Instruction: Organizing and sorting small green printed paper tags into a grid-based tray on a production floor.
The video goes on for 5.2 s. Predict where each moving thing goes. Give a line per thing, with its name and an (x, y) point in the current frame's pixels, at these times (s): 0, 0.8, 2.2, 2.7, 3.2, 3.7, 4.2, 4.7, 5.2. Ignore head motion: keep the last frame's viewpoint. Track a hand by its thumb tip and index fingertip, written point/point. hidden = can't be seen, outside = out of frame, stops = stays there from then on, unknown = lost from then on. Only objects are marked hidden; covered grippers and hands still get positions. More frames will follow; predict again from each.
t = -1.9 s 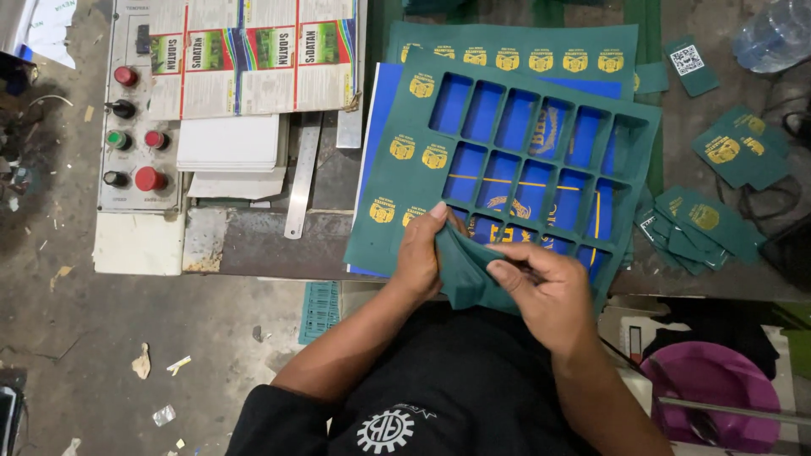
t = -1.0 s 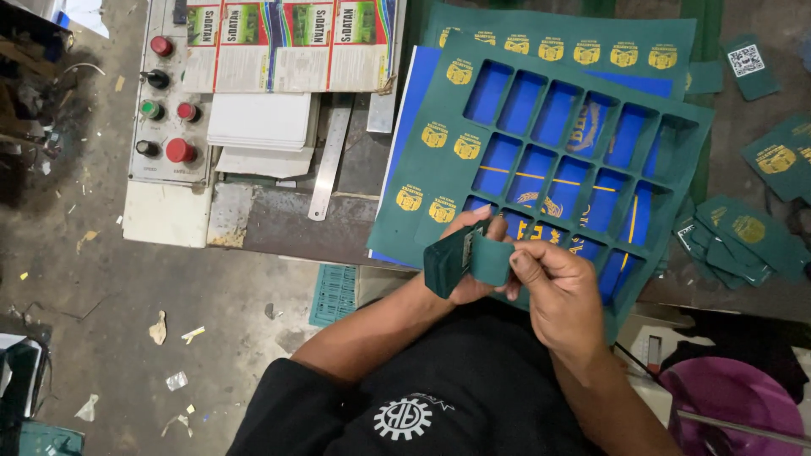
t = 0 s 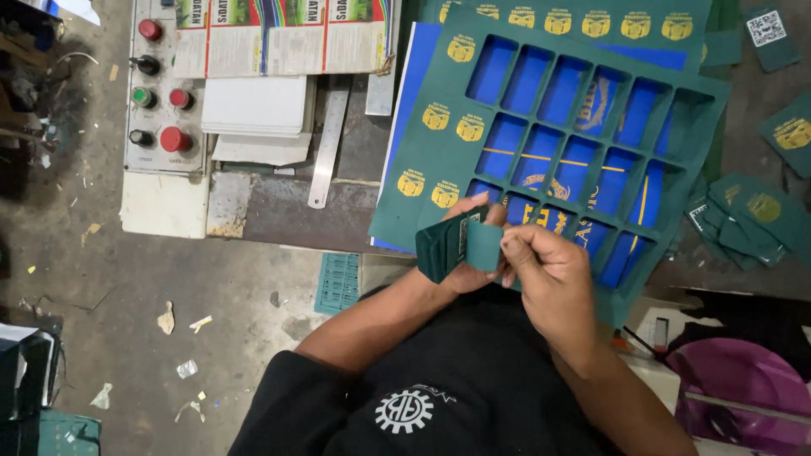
stack of green tags: (454, 247) (451, 190) (464, 199) (461, 194) (443, 203) (442, 202) (445, 203) (605, 57) outside
green tag with yellow logo: (795, 139) outside (543, 190) hidden hidden hidden hidden hidden hidden
left hand: (478, 194)/(481, 238) (428, 160)/(430, 155) (410, 158)/(434, 171) (446, 182)/(434, 180) (440, 222)/(423, 184) (427, 216)/(407, 181) (422, 219)/(411, 184) (451, 206)/(420, 160) (445, 207)/(427, 174)
right hand: (507, 239)/(495, 246) outside (583, 200)/(584, 180) (478, 209)/(490, 166) (460, 218)/(443, 178) (466, 211)/(458, 174) (477, 208)/(464, 170) (638, 70)/(644, 38) outside

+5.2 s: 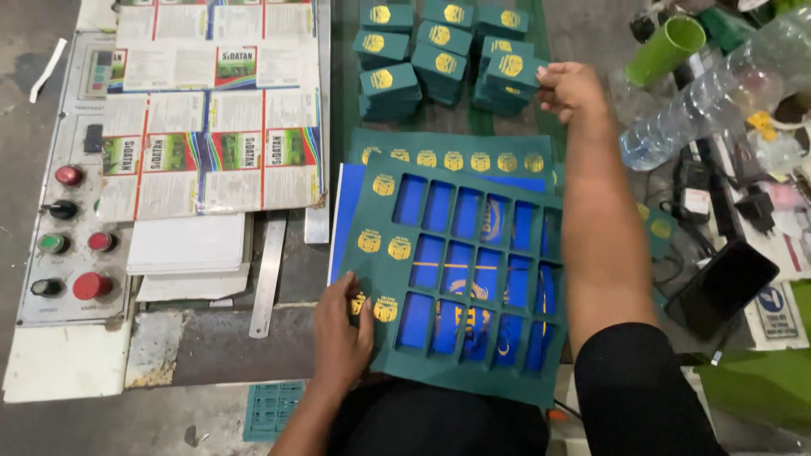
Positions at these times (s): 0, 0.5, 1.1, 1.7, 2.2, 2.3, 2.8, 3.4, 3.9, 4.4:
stack of green tags: (380, 196) (380, 196) (380, 196) (380, 196) (390, 184) (390, 184) (398, 190) (401, 192) (400, 197) (401, 199)
green die-cut sheet grid: (459, 276) (459, 276) (459, 276) (459, 276) (469, 271) (469, 271) (475, 278) stops
left hand: (368, 303)/(349, 274) (366, 302)/(347, 273) (367, 294)/(353, 264) (382, 188)/(363, 165) (388, 149)/(367, 163) (388, 145)/(368, 160) (394, 138)/(382, 165) (394, 146)/(389, 169) (394, 148)/(387, 173) (389, 150)/(385, 173)
right hand: (539, 71)/(544, 69) (525, 80)/(535, 77) (491, 197)/(484, 182) (423, 179)/(414, 170) (424, 186)/(413, 170) (419, 186)/(410, 170) (420, 149)/(401, 147) (428, 156)/(400, 151) stops

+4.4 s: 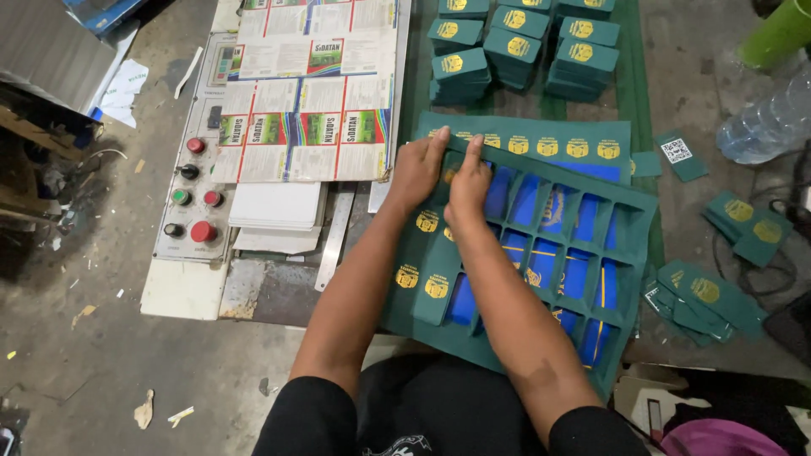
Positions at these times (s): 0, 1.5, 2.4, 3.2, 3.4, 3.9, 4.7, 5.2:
stack of green tags: (450, 177) (403, 222) (408, 284) (416, 284) (415, 284) (423, 284) (426, 295) (421, 311)
green die-cut sheet grid: (520, 256) (522, 257) (485, 253) stops
left hand: (440, 130)/(438, 155) (396, 211)/(397, 215) (405, 294)/(400, 263) (402, 303)/(384, 268) (392, 305)/(379, 267) (403, 291)/(401, 273) (399, 287)/(398, 278) (390, 264)/(415, 286)
right hand: (480, 138)/(456, 139) (448, 149)/(449, 152) (423, 292)/(413, 266) (441, 292)/(438, 260) (443, 291)/(436, 260) (452, 295)/(448, 274) (445, 309)/(444, 285) (429, 333)/(427, 297)

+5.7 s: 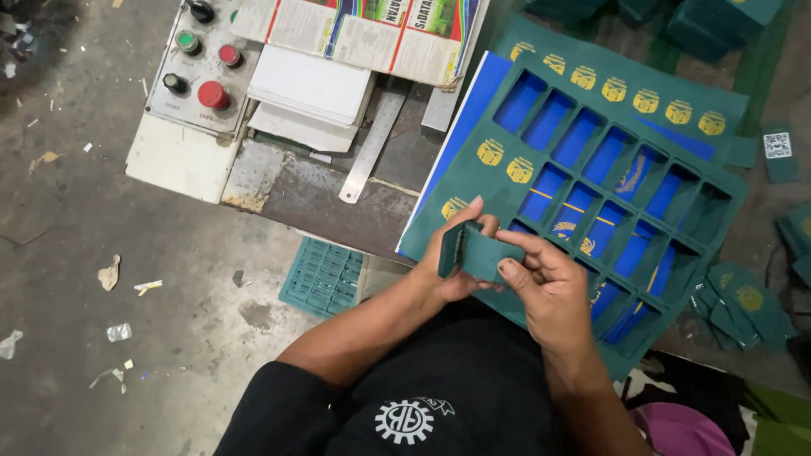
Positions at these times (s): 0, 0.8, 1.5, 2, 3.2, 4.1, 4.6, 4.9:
stack of green tags: (471, 252) (458, 252) (456, 250) (454, 249) stops
right hand: (503, 264)/(500, 236) (497, 262)/(486, 252) (497, 258)/(485, 254) (498, 256)/(485, 252) (498, 252)/(485, 253) (499, 254)/(486, 252) (499, 253)/(486, 252) (497, 252)/(486, 241)

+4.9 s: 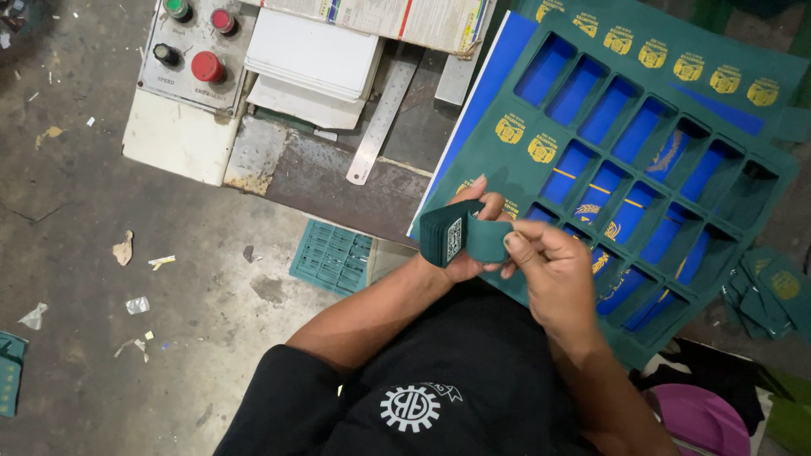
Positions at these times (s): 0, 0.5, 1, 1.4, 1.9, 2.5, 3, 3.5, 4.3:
stack of green tags: (456, 234) (476, 239) (474, 240) (471, 239) (471, 235) (468, 230) (484, 240) (463, 234) (461, 234)
green tag with yellow logo: hidden hidden hidden (505, 236) (607, 224) (791, 271) stops
left hand: (478, 175)/(478, 225) (480, 175)/(486, 218) (478, 178)/(486, 217) (475, 176)/(490, 213) (470, 175)/(483, 214) (480, 173)/(487, 217) (477, 174)/(491, 212) (483, 173)/(487, 216) (488, 173)/(488, 218)
right hand: (510, 238)/(498, 225) (468, 282)/(496, 235) (470, 275)/(497, 233) (519, 241)/(517, 236) (686, 246)/(688, 243) outside (510, 263)/(511, 234) (517, 250)/(510, 247) (514, 239)/(498, 242)

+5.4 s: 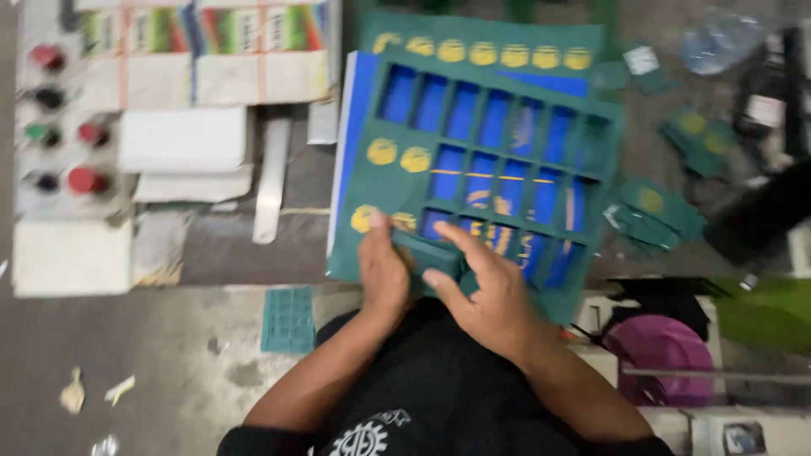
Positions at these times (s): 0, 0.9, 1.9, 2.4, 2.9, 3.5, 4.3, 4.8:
stack of green tags: (424, 260) (459, 246) (379, 213) (381, 221) (395, 226) (387, 224) (406, 218) (395, 215)
green tag with yellow logo: (712, 152) (763, 142) (445, 236) (424, 221) (397, 235) (409, 210) hidden hidden
left hand: (375, 220)/(402, 235) (442, 252)/(439, 230) (369, 223)/(366, 208) (370, 227)/(363, 198) (371, 225)/(371, 184) (369, 224)/(367, 190) (392, 228)/(390, 191) (381, 224)/(370, 184)
right hand: (426, 283)/(446, 223) (721, 162)/(790, 145) (484, 218)/(480, 201) (472, 202)/(468, 192) (444, 214)/(435, 185) (458, 198)/(455, 183) (439, 199)/(438, 178) (417, 211)/(408, 178)

